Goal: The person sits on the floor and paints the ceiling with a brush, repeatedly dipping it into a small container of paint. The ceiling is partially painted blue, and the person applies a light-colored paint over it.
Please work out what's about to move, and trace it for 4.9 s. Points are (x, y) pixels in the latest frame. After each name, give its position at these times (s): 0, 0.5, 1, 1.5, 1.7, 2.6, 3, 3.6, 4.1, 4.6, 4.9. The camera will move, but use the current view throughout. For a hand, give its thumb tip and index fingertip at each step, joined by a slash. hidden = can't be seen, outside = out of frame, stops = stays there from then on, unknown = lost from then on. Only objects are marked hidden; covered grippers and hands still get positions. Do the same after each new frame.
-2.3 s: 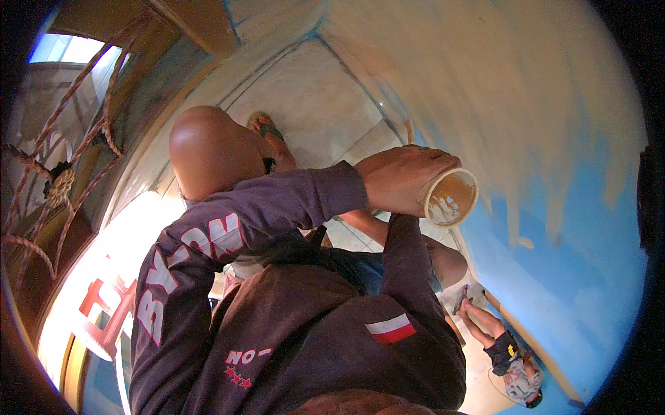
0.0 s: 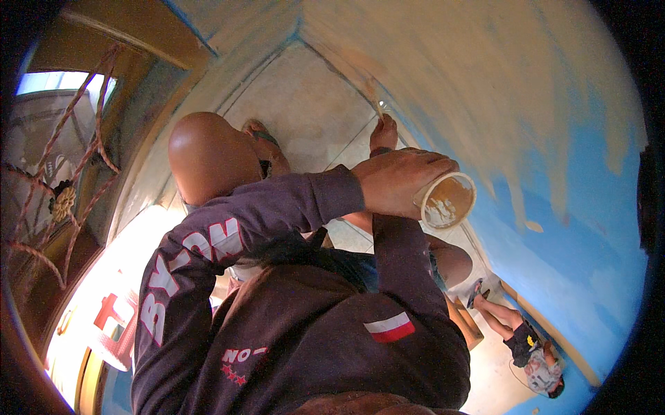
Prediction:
small white plastic paint cup: (447, 200) (445, 199) (442, 202) (439, 205) (438, 197) (413, 218) (404, 209) (390, 170) (399, 163) (375, 102) (388, 108)
paintbrush with orange-tipped handle: hidden (378, 101) (413, 138) (377, 121) (364, 96) (419, 153) (429, 172) (413, 152) (387, 120) (410, 161) (432, 167)
left hand: (434, 214)/(452, 177) (431, 212)/(446, 178) (428, 217)/(446, 183) (421, 219)/(442, 182) (421, 210)/(438, 176) (405, 235)/(427, 201) (392, 229)/(419, 187) (379, 191)/(405, 147) (384, 184)/(407, 141) (373, 136)/(380, 85) (384, 141)/(393, 90)

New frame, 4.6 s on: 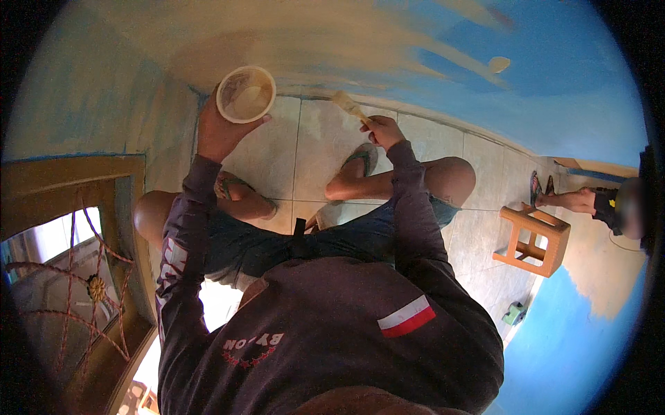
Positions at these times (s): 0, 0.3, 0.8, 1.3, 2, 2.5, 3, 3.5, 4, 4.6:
small white plastic paint cup: (246, 94) (256, 89) (261, 86) (256, 94) (258, 97) (259, 102) (272, 105) (285, 116) (292, 125) (295, 127)
paintbrush with orange-tipped handle: (356, 111) (390, 102) (415, 89) (410, 59) (474, 63) (477, 65) (401, 82) (321, 99) (299, 108) (297, 113)
left hand: (267, 117)/(240, 81) (276, 112)/(250, 76) (277, 112)/(252, 75) (275, 117)/(250, 79) (275, 121)/(249, 80) (276, 126)/(253, 85) (286, 129)/(265, 86) (296, 140)/(280, 90) (300, 147)/(288, 98) (302, 151)/(290, 100)
right hand: (365, 119)/(361, 126) (392, 109)/(391, 115) (419, 91)/(413, 98) (425, 79)/(428, 72) (477, 86)/(481, 82) (483, 83)/(487, 84) (425, 104)/(421, 91) (336, 101)/(333, 91) (292, 112)/(304, 104) (291, 118)/(302, 110)

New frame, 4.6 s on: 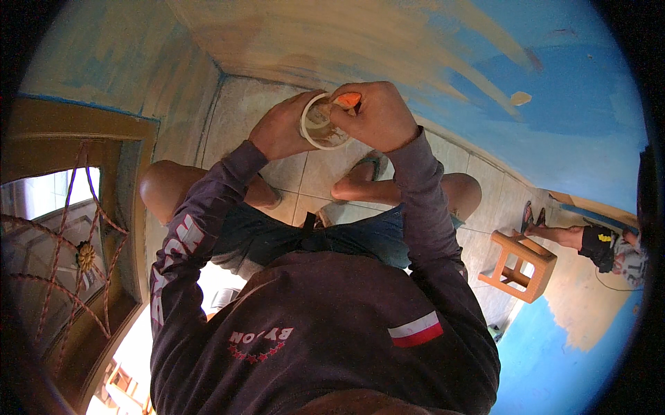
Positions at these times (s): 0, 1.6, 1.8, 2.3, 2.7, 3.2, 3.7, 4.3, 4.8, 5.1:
small white plastic paint cup: (325, 121) (301, 81) (297, 75) (293, 73) (296, 72) (299, 74) (299, 77) (311, 80) (305, 82) (306, 83)
paintbrush with orange-tipped handle: (337, 108) (349, 92) (346, 84) (345, 83) (377, 28) outside (552, 61) outside (572, 82) (550, 50)
left hand: (328, 146)/(325, 94) (315, 108)/(296, 64) (313, 102)/(291, 58) (310, 100)/(288, 58) (313, 98)/(289, 57) (315, 100)/(291, 57) (314, 102)/(291, 62) (322, 107)/(304, 64) (317, 108)/(298, 65) (316, 110)/(298, 67)
right hand: (331, 111)/(340, 106) (378, 115)/(373, 108) (373, 108)/(365, 100) (373, 105)/(366, 98) (405, 63)/(399, 55) (470, 3)/outside (555, 97)/(557, 87) outside (583, 115)/(582, 109) (560, 95)/(557, 81)

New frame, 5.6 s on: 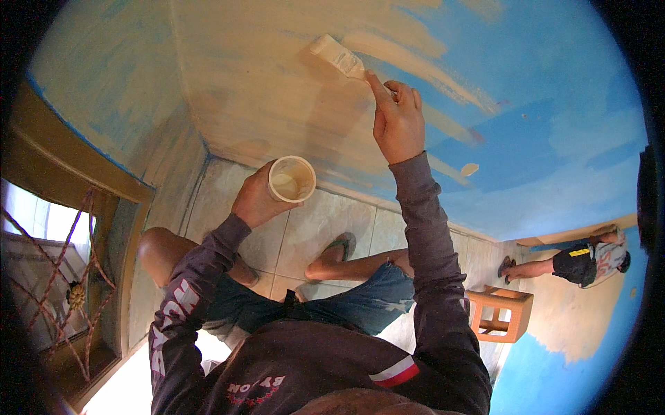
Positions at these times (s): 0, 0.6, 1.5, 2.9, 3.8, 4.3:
paintbrush with orange-tipped handle: (350, 65) (442, 109) (308, 57) (401, 102) (478, 153) (429, 85)
right hand: (384, 105)/(369, 75) (462, 148)/(454, 119) (342, 93)/(326, 64) (419, 144)/(417, 117) (486, 181)/(487, 163) (445, 129)/(447, 105)

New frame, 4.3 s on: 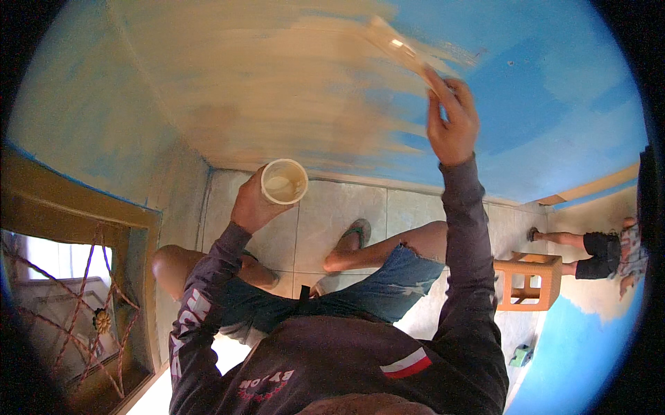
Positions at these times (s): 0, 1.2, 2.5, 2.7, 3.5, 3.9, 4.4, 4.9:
paintbrush with orange-tipped handle: (405, 54) (459, 83) (507, 127) (437, 111) (449, 118) (449, 135) (350, 103) (459, 150)
right hand: (434, 97)/(428, 71) (478, 128)/(478, 110) (518, 153)/(515, 147) (454, 140)/(453, 127) (465, 140)/(466, 137) (460, 163)/(460, 157) (370, 121)/(373, 114) (461, 173)/(464, 169)

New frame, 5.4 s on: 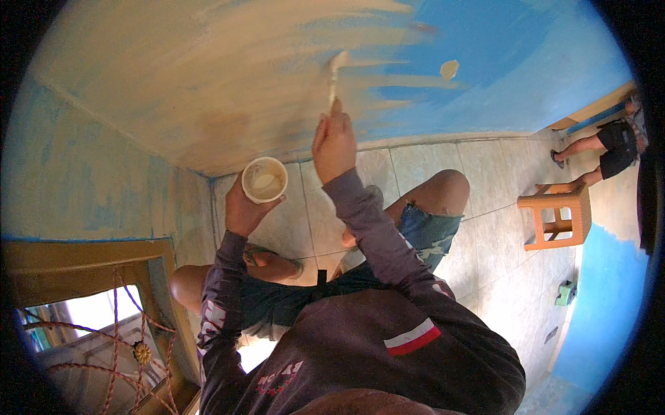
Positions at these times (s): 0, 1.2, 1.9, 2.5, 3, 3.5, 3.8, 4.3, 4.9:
paintbrush with orange-tipped handle: (334, 81) (389, 70) (255, 42) (466, 53) (384, 38) (248, 71) (291, 19) (485, 51) (291, 96)
right hand: (324, 119)/(336, 98) (407, 99)/(408, 88) (280, 51)/(279, 43) (486, 74)/(486, 71) (375, 63)/(386, 51) (256, 79)/(256, 68) (317, 26)/(318, 22) (497, 76)/(499, 72) (307, 122)/(305, 100)

